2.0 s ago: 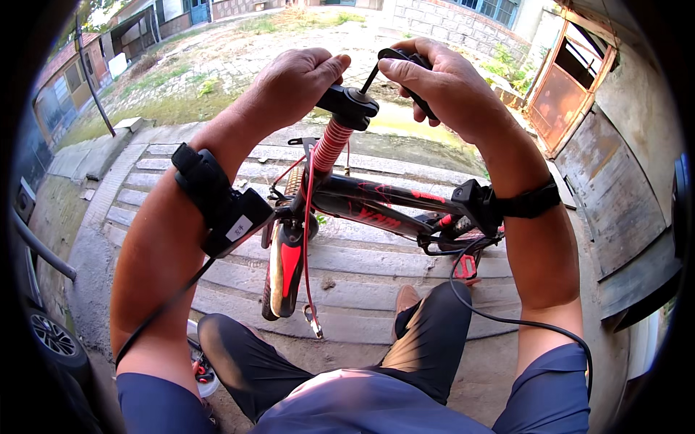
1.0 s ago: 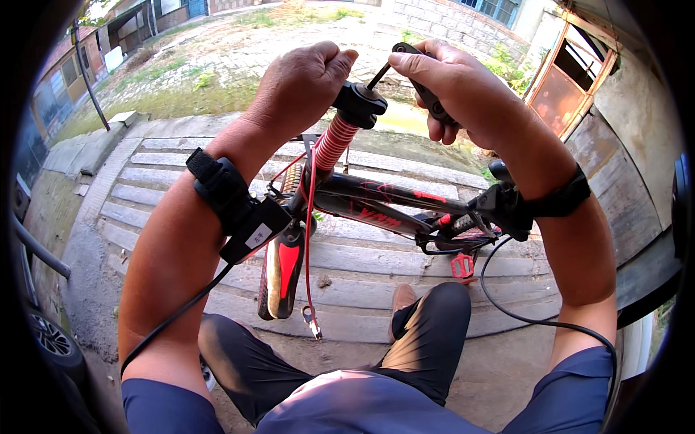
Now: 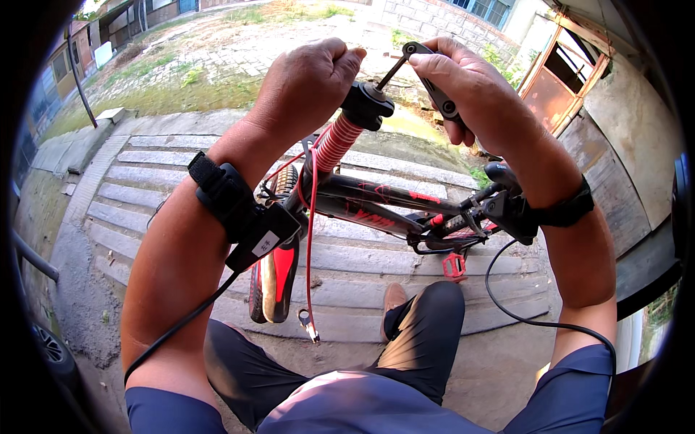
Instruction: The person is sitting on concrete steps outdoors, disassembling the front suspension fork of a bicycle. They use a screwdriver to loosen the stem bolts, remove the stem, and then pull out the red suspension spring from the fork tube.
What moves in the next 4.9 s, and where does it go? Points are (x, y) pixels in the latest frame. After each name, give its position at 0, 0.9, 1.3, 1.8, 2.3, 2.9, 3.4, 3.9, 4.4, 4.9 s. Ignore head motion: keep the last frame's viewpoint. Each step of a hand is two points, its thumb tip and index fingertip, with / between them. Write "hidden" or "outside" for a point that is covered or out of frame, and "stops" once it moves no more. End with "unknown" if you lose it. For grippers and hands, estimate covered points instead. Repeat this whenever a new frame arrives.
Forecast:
black folding hex key multi-tool: (430, 81) (429, 86) (434, 77) (432, 76) (414, 67) (416, 52) (412, 51) (421, 83) (417, 81) (422, 76)
right hand: (417, 57)/(411, 62) (409, 63)/(409, 66) (408, 80)/(398, 60) (404, 85)/(395, 57) (409, 42)/(410, 47) (402, 58)/(402, 44) (399, 59)/(402, 37) (394, 50)/(406, 51) (401, 45)/(404, 57) (411, 44)/(398, 47)

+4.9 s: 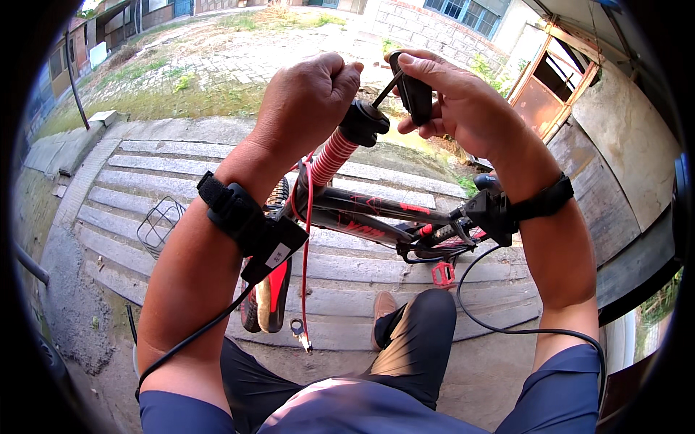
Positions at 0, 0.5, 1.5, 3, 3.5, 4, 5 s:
black folding hex key multi-tool: (414, 91) (386, 59) (385, 70) (395, 103) (404, 96) (412, 99) (417, 90)
left hand: (359, 67)/(342, 85) (360, 65)/(336, 84) (352, 59)/(336, 74) (322, 68)/(328, 68) (320, 68)/(332, 68) (319, 67)/(328, 68) (316, 66)/(326, 69)
right hand: (405, 60)/(391, 62) (383, 74)/(357, 66) (362, 33)/(368, 72) (349, 119)/(367, 91) (379, 119)/(391, 67) (401, 137)/(405, 94) (439, 116)/(401, 58)

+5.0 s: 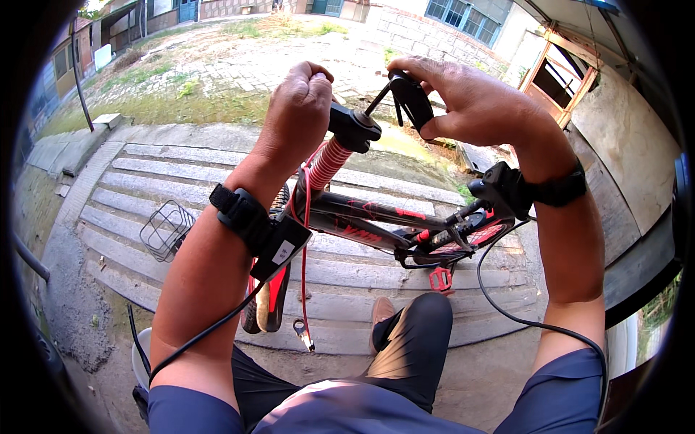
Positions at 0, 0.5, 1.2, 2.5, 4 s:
black folding hex key multi-tool: (410, 100) (395, 84) (366, 84) (361, 80) (363, 60)
left hand: (316, 78)/(325, 80) (315, 79)/(323, 81) (313, 79)/(323, 79) (335, 73)/(336, 83) (369, 32)/(378, 40)
right hand: (431, 124)/(395, 70) (410, 90)/(374, 55) (375, 103)/(360, 52) (368, 100)/(364, 50) (340, 114)/(341, 107)

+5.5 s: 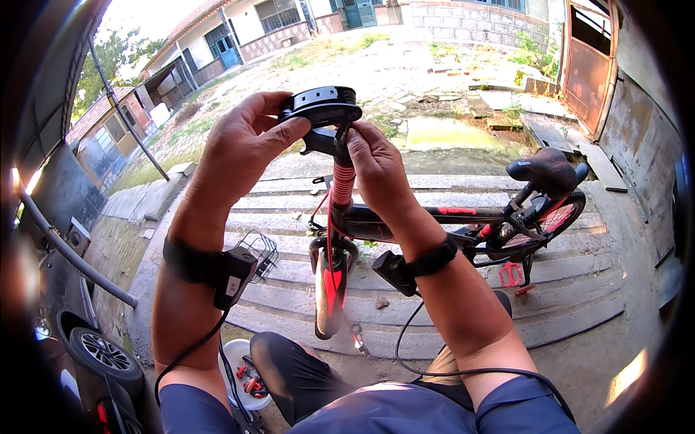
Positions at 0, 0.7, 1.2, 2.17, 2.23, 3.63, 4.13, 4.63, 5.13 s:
black folding hex key multi-tool: (320, 107) (325, 114) (327, 113) (333, 127) (333, 128) (403, 137) (379, 123) (358, 112) (356, 107)
left hand: (302, 121)/(293, 100) (308, 137)/(302, 118) (310, 136)/(306, 116) (308, 161)/(307, 119) (309, 163)/(314, 124) (407, 158)/(396, 120) (403, 150)/(382, 125) (397, 125)/(386, 124) (392, 112)/(396, 125)
right hand: (347, 133)/(336, 129) (325, 128)/(323, 126) (331, 128)/(324, 122) (342, 134)/(323, 126) (341, 135)/(322, 126) (326, 160)/(325, 146) (331, 133)/(321, 141) (337, 129)/(326, 139) (331, 136)/(321, 147)

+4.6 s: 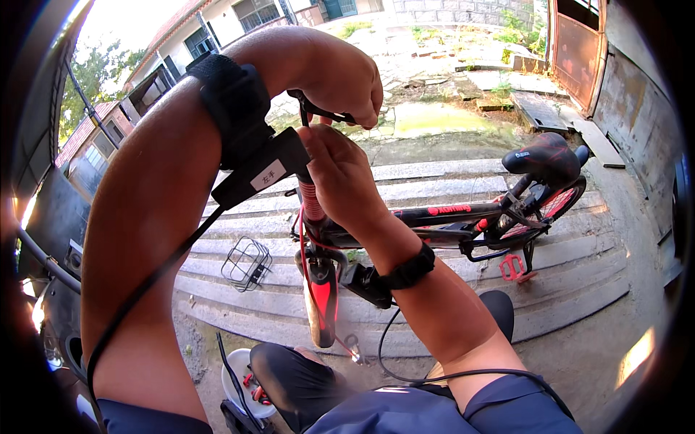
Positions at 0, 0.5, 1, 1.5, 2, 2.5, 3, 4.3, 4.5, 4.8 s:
black folding hex key multi-tool: (326, 111) (321, 107) (279, 108) (274, 127) (312, 137) hidden hidden (342, 106) (344, 104) (354, 98)
left hand: (372, 122)/(360, 121) (364, 108)/(370, 122) (305, 87)/(315, 107) (250, 156)/(251, 125) (298, 198)/(314, 154) (359, 169)/(368, 158) (383, 159)/(359, 121) (326, 140)/(308, 123) (325, 131)/(316, 127) (324, 127)/(316, 123)
right hand: (301, 135)/(292, 146) (294, 143)/(287, 156) (292, 144)/(283, 152) (301, 134)/(289, 153) (304, 138)/(288, 138) (287, 167)/(289, 126) (294, 149)/(297, 147) (348, 117)/(302, 123) (356, 115)/(310, 120) (373, 99)/(325, 114)

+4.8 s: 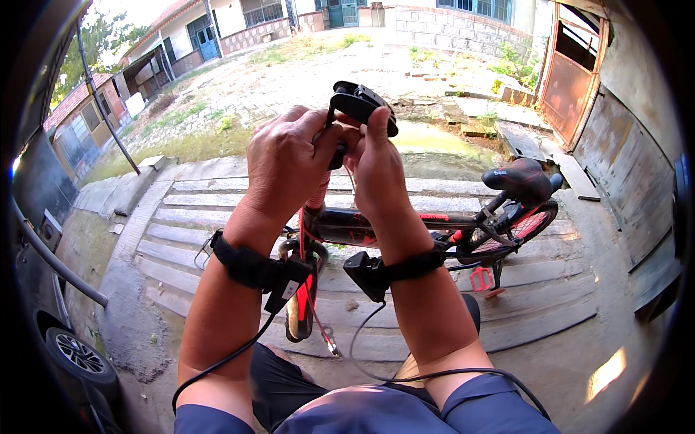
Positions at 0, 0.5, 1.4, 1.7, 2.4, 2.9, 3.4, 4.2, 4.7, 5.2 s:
black folding hex key multi-tool: (363, 106) (371, 99) (342, 81) (338, 87) (325, 79) hidden hidden (351, 101) (366, 101) (391, 100)
left hand: (335, 127)/(327, 122) (336, 127)/(325, 125) (338, 138)/(320, 130) (339, 138)/(320, 133) (257, 281)/(251, 271) (273, 311)/(267, 304) (276, 315)/(270, 307) (280, 317)/(276, 311) (287, 318)/(282, 313) (289, 320)/(285, 316)
right hand: (381, 110)/(333, 116) (420, 86)/(381, 87) (353, 47)/(331, 69) (304, 63)/(337, 86) (302, 91)/(290, 80) (254, 99)/(245, 75) (297, 138)/(301, 123) (306, 122)/(378, 91) (354, 125)/(376, 103) (414, 128)/(378, 82)

